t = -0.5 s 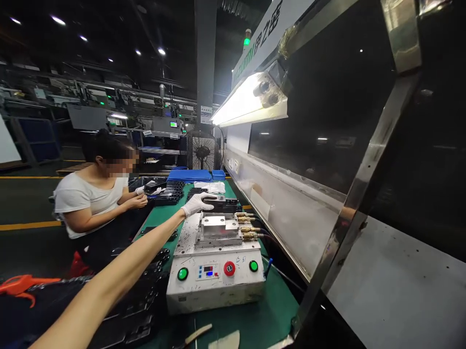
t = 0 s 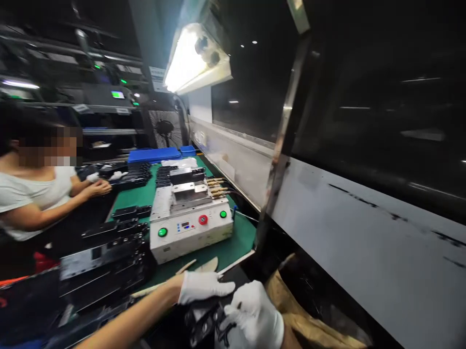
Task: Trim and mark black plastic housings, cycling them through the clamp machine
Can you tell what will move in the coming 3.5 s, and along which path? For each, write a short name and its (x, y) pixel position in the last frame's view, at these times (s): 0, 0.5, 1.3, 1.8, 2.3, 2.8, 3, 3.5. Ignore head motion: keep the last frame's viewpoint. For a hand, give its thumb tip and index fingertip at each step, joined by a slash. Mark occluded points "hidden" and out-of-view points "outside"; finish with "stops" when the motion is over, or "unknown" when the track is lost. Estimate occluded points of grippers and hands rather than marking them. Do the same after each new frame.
black plastic housing: (213, 312) (231, 273) (189, 193) stops
left hand: (237, 277)/(234, 285) (222, 255)/(230, 247) (180, 184)/(183, 187) unknown
right hand: (228, 315)/(231, 332) (245, 265)/(251, 248) (187, 195)/(184, 181) unknown

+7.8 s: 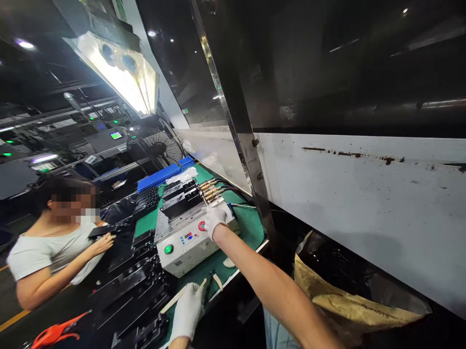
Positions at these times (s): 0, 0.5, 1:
thin white marking stick: hidden (202, 218) (213, 304)

